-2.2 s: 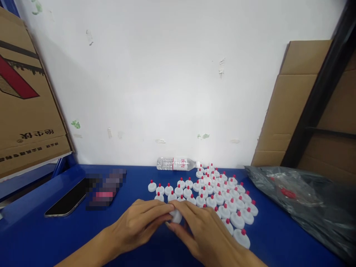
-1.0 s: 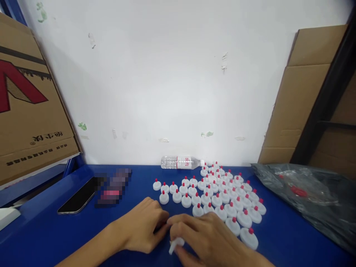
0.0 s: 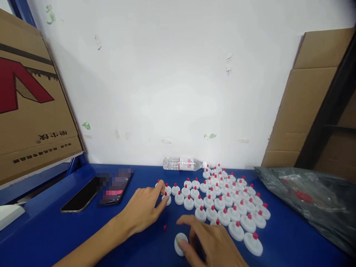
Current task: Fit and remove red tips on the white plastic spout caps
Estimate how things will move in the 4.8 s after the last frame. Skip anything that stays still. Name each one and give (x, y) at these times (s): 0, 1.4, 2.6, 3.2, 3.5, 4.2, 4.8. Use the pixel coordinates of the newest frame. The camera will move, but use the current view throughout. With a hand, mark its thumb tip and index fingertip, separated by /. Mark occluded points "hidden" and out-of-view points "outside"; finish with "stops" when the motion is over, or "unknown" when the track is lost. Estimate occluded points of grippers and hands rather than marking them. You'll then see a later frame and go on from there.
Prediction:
white plastic spout cap: (167, 200) (176, 213) (203, 216) (197, 231) (195, 235) stops
white plastic spout cap: (158, 185) (158, 185) (158, 185) (158, 185) (158, 185) (160, 186) (183, 201)
small red tip: (166, 194) (169, 209) hidden (170, 206) (170, 215) (147, 228) hidden
small red tip: (159, 181) (159, 181) (159, 181) (159, 181) (159, 181) (167, 192) (175, 203)
left hand: (166, 195)/(164, 194) (171, 213)/(170, 217) (171, 196)/(157, 210) (169, 210)/(170, 212) (169, 221)/(170, 222) (157, 187)/(160, 178) (177, 207)/(179, 206)
right hand: (182, 242)/(176, 228) (197, 215)/(192, 207) (207, 216)/(197, 208) (195, 226)/(192, 229) (194, 228)/(193, 231) (197, 221)/(195, 232) (197, 223)/(192, 199)

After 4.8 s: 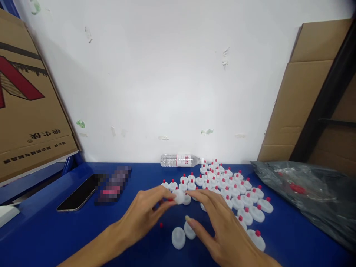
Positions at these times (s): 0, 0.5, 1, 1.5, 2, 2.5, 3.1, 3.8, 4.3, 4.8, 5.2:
white plastic spout cap: (179, 197) (190, 222) (199, 208) (199, 208) (200, 218) (198, 223) stops
white plastic spout cap: (165, 185) (165, 185) (165, 185) (165, 185) (165, 185) (161, 188) (188, 222) (194, 216) (204, 205) (220, 224) (212, 229)
white plastic spout cap: (176, 194) (176, 194) (176, 194) (176, 194) (176, 194) (176, 194) (176, 194) (176, 194) (176, 194) (176, 194) (171, 200)
small red tip: (171, 199) (178, 215) (168, 215) (160, 216) (153, 216) (148, 214) hidden hidden hidden hidden hidden
small red tip: (164, 181) (164, 181) (164, 181) (164, 181) (161, 183) (158, 185) (178, 215) hidden hidden hidden (163, 213)
small red tip: (176, 188) (176, 188) (176, 188) (176, 188) (176, 188) (176, 188) (176, 188) (176, 188) (176, 188) (172, 193) (169, 196)
left hand: (174, 203)/(175, 201) (178, 217)/(179, 218) (162, 186)/(154, 207) (157, 205)/(163, 207) (158, 189)/(167, 184) (159, 185)/(160, 187) (178, 220)/(177, 216) (169, 201)/(159, 222) (164, 207)/(164, 215) (169, 204)/(181, 188) (170, 199)/(173, 196)
right hand: (193, 217)/(188, 194) (187, 230)/(182, 211) (200, 212)/(192, 197) (198, 210)/(194, 209) (194, 212)/(194, 219) (198, 208)/(198, 219) (188, 227)/(184, 215) (196, 217)/(188, 206) (203, 209)/(197, 207) (217, 221)/(220, 226) (207, 218)/(214, 223)

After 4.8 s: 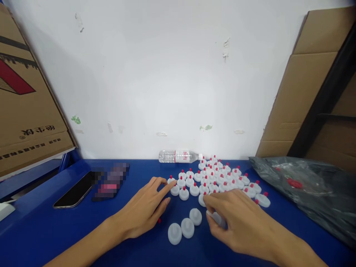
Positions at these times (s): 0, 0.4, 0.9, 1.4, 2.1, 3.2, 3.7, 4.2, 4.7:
white plastic spout cap: (175, 234) (175, 234) (175, 234) (175, 234) (175, 234) (175, 234) (175, 234) (172, 228) (171, 206)
white plastic spout cap: (187, 228) (187, 228) (187, 228) (187, 228) (187, 228) (187, 228) (187, 228) (184, 224) (185, 210)
white plastic spout cap: (218, 219) (209, 224) (212, 224) (212, 224) (212, 224) (212, 224) (212, 224) (210, 224) hidden
white plastic spout cap: (175, 190) (169, 196) (177, 193) (186, 224) (204, 201) (196, 206) (191, 199) stops
white plastic spout cap: (184, 194) (184, 194) (184, 194) (184, 194) (184, 194) (185, 194) (178, 200) (172, 194) (176, 194)
small red tip: (170, 188) (167, 192) (169, 198) (175, 218) hidden hidden hidden hidden hidden
small red tip: (184, 188) (184, 188) (184, 188) (184, 188) (184, 188) (184, 188) (179, 190) (174, 193) (168, 196)
left hand: (167, 199)/(179, 183) (168, 195)/(171, 192) (171, 202)/(170, 203) (181, 222)/(177, 218) (164, 194)/(163, 203) (170, 215)/(188, 193) (167, 202)/(186, 195) (169, 192)/(174, 192) (167, 199)/(174, 192)
right hand: (214, 215)/(218, 221) (205, 213)/(212, 217) (194, 217)/(184, 195) (184, 231)/(184, 222) (204, 201)/(197, 200) (200, 201)/(196, 208) (200, 214)/(203, 226) (168, 262)/(165, 253) (188, 219)/(187, 207)

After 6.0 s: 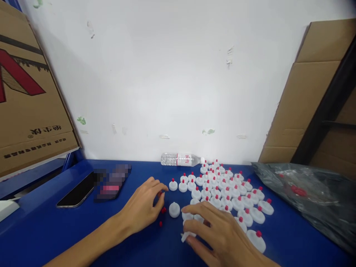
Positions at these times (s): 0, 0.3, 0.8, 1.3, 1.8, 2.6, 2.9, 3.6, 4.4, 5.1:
white plastic spout cap: (190, 236) (184, 243) (183, 238) stops
white plastic spout cap: hidden hidden hidden (205, 203) (195, 213) (180, 228) (213, 204) (209, 203) (206, 209) (206, 209)
white plastic spout cap: hidden hidden hidden hidden hidden hidden hidden hidden (215, 202) (208, 201)
left hand: (165, 192)/(169, 195) (160, 200)/(169, 198) (161, 202)/(163, 208) (162, 185)/(162, 202) (172, 215)/(176, 215) (174, 228)/(181, 230) (163, 190)/(153, 213) (164, 187)/(157, 202) (157, 203)/(155, 208) (162, 201)/(164, 208)
right hand: (191, 235)/(185, 232) (186, 241)/(184, 241) (203, 200)/(196, 199) (202, 203)/(197, 202) (201, 216)/(187, 204) (182, 237)/(172, 228) (203, 213)/(188, 212) (207, 197)/(201, 199) (218, 189)/(218, 195) (208, 201)/(202, 201)

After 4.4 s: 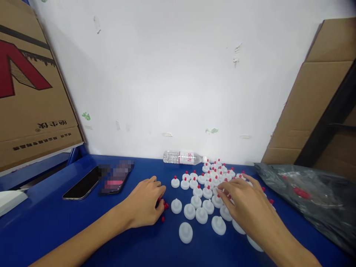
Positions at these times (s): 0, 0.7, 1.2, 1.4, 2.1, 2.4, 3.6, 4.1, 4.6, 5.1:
white plastic spout cap: (217, 200) (211, 199) (195, 220) (195, 222) (188, 217) (228, 182) hidden hidden hidden hidden
white plastic spout cap: hidden hidden hidden hidden hidden (209, 192) (208, 192) (215, 195) (192, 218) (208, 169)
small red tip: hidden (204, 199) (190, 223) (188, 223) hidden hidden hidden hidden hidden hidden
left hand: (160, 199)/(158, 204) (165, 197)/(167, 203) (184, 230)/(182, 231) (181, 228)/(184, 236) (173, 216)/(168, 234) (159, 187)/(151, 205) (158, 188)/(160, 197) (167, 191)/(172, 192) (179, 217)/(175, 233) (152, 165)/(140, 177)
right hand: (221, 188)/(220, 194) (211, 199)/(205, 198) (200, 218)/(188, 213) (199, 221)/(187, 217) (203, 212)/(189, 208) (225, 181)/(223, 177) (209, 198)/(202, 189) (210, 195)/(204, 188) (195, 226)/(186, 232) (205, 169)/(197, 170)

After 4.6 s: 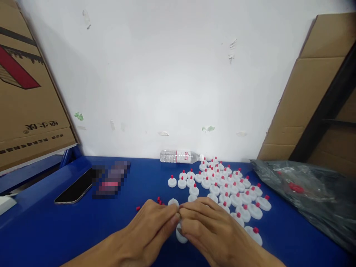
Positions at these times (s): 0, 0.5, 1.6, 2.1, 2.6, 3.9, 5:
white plastic spout cap: (186, 219) (202, 169) hidden hidden hidden hidden hidden
white plastic spout cap: (194, 191) (194, 191) (194, 191) (194, 188) (171, 229) (191, 190) hidden
white plastic spout cap: hidden hidden hidden hidden (189, 183) (189, 183) (165, 210)
small red tip: hidden hidden hidden hidden (161, 226) (150, 194) hidden
left hand: (173, 218)/(170, 235) (145, 165)/(133, 179) (152, 188)/(154, 194) (152, 191)/(154, 198) (161, 227)/(160, 232) (151, 196)/(150, 202) (157, 210)/(160, 217)
right hand: (188, 227)/(179, 234) (200, 169)/(192, 169) (200, 185)/(198, 194) (193, 194)/(188, 186) (172, 232)/(165, 239) (194, 186)/(187, 182) (160, 228)/(157, 207)

